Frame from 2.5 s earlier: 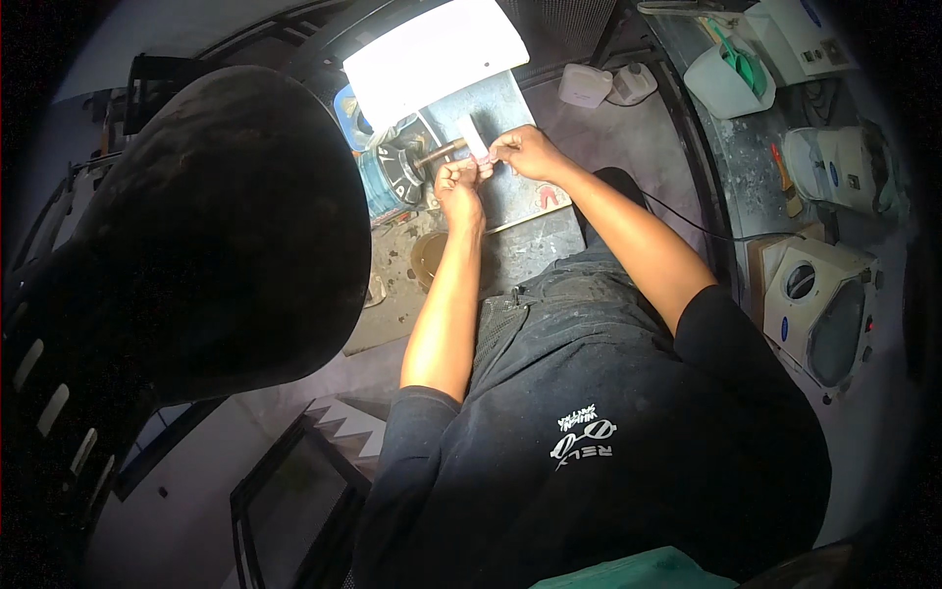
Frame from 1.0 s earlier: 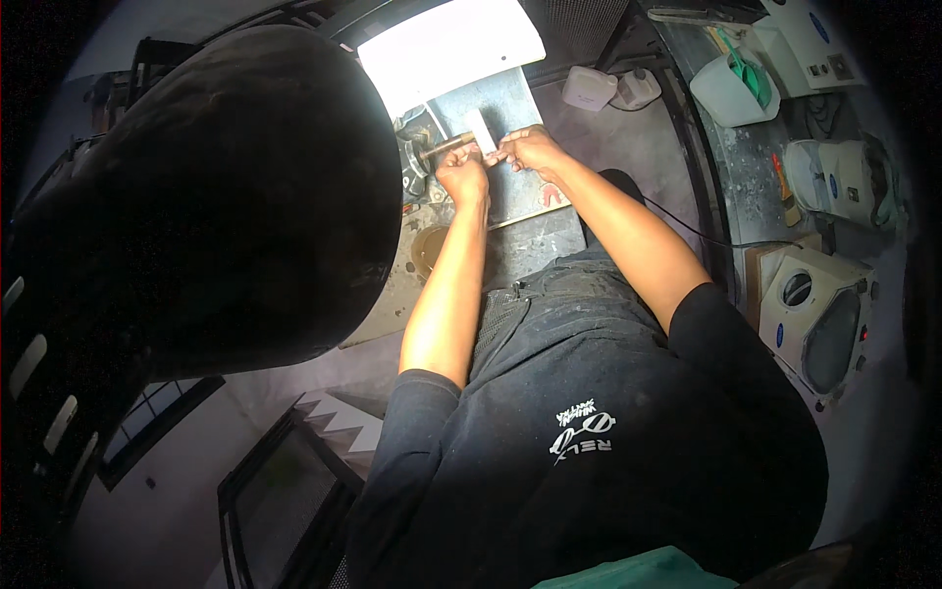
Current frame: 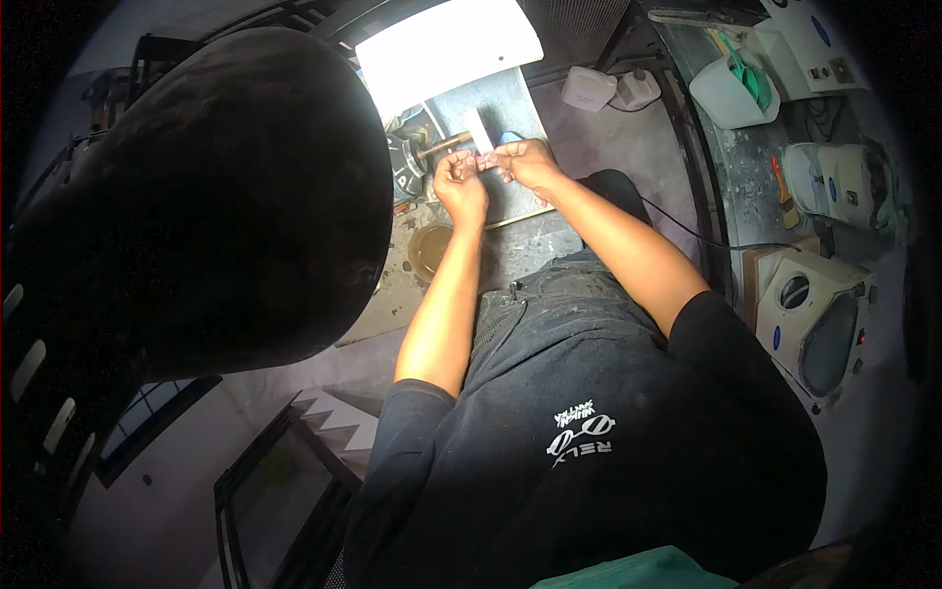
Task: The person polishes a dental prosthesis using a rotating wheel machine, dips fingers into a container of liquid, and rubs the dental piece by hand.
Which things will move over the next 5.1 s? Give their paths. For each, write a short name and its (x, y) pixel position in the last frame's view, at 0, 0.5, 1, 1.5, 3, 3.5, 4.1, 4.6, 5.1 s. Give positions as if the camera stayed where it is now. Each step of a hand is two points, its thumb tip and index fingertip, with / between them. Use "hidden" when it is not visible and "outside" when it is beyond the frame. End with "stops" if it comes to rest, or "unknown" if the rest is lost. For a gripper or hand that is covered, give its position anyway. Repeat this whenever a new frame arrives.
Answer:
translucent pink dental prosthesis with wire: (483, 161) (491, 156) (490, 154) (493, 156) (496, 154) (501, 151) (497, 152) stops
left hand: (471, 153)/(471, 150) (472, 144)/(471, 141) (468, 146)/(473, 148) (475, 146)/(483, 144) (480, 150)/(482, 146) (492, 150)/(493, 145) (487, 150)/(489, 146) (482, 150)/(481, 151) (474, 143)/(476, 144)
right hand: (493, 152)/(490, 156) (498, 138)/(496, 141) (500, 138)/(497, 140) (500, 134)/(499, 141) (501, 131)/(504, 135) (511, 139)/(507, 137) (503, 134)/(503, 136) (504, 143)/(498, 143) (497, 136)/(497, 137)

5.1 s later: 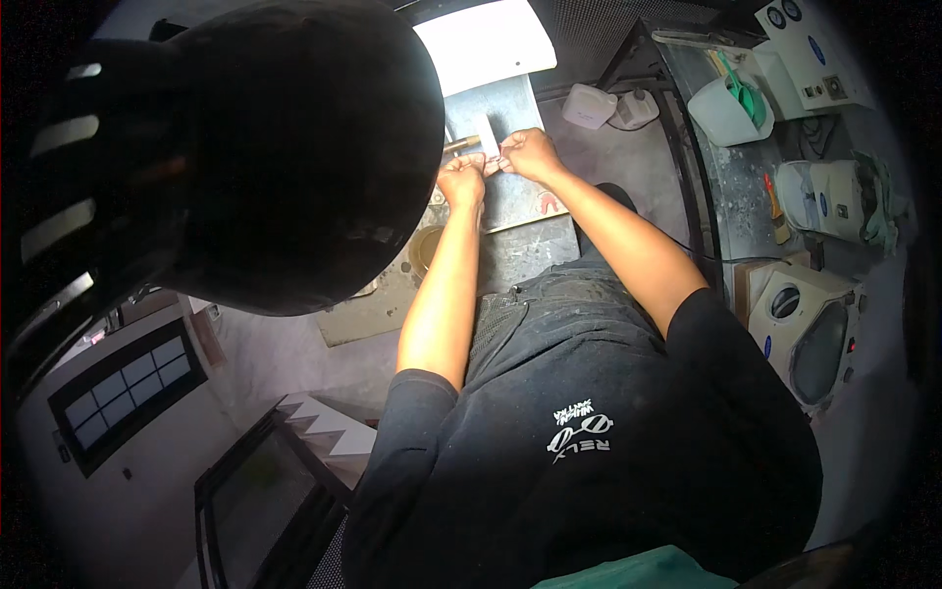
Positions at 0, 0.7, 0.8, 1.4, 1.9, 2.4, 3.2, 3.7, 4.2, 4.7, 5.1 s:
translucent pink dental prosthesis with wire: (496, 159) (494, 160) (497, 158) (493, 152) (515, 235) (525, 254) (499, 218) (443, 239) (445, 233) (447, 236) (455, 241)
left hand: (480, 149)/(482, 150) (481, 152)/(486, 151) (481, 152)/(486, 150) (474, 147)/(479, 147) (486, 235)/(483, 220) (496, 254)/(494, 240) (482, 212)/(483, 205) (442, 240)/(438, 234) (451, 242)/(448, 237) (452, 239)/(453, 237) (456, 245)/(459, 244)
right hand: (503, 144)/(502, 145) (503, 141)/(503, 150) (504, 141)/(504, 150) (509, 139)/(504, 147) (556, 209)/(552, 213) (568, 235)/(562, 238) (512, 204)/(511, 200) (555, 180)/(551, 166) (554, 177)/(553, 166) (546, 178)/(543, 168) (515, 159)/(520, 136)

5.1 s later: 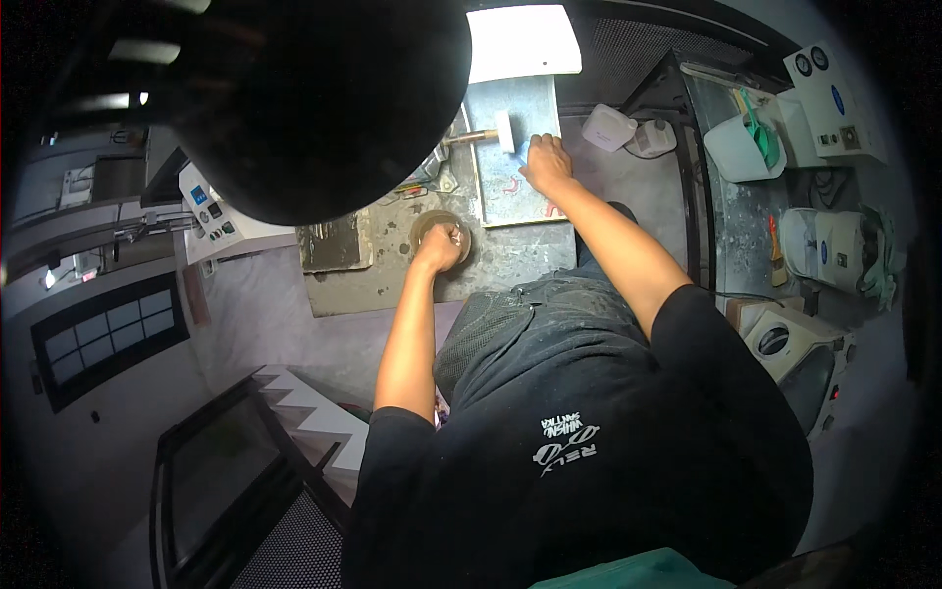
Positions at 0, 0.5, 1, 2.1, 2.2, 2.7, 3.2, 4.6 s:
blue polishing compound bar: (530, 168) (523, 160) (515, 164) (510, 165) (509, 166) (514, 161) (509, 162) (543, 177)
right hand: (525, 162)/(534, 140) (516, 170)/(536, 150) (508, 171)/(527, 150) (504, 175)/(525, 154) (504, 175)/(524, 154) (508, 171)/(531, 152) (496, 167)/(525, 157) (466, 230)/(469, 222)

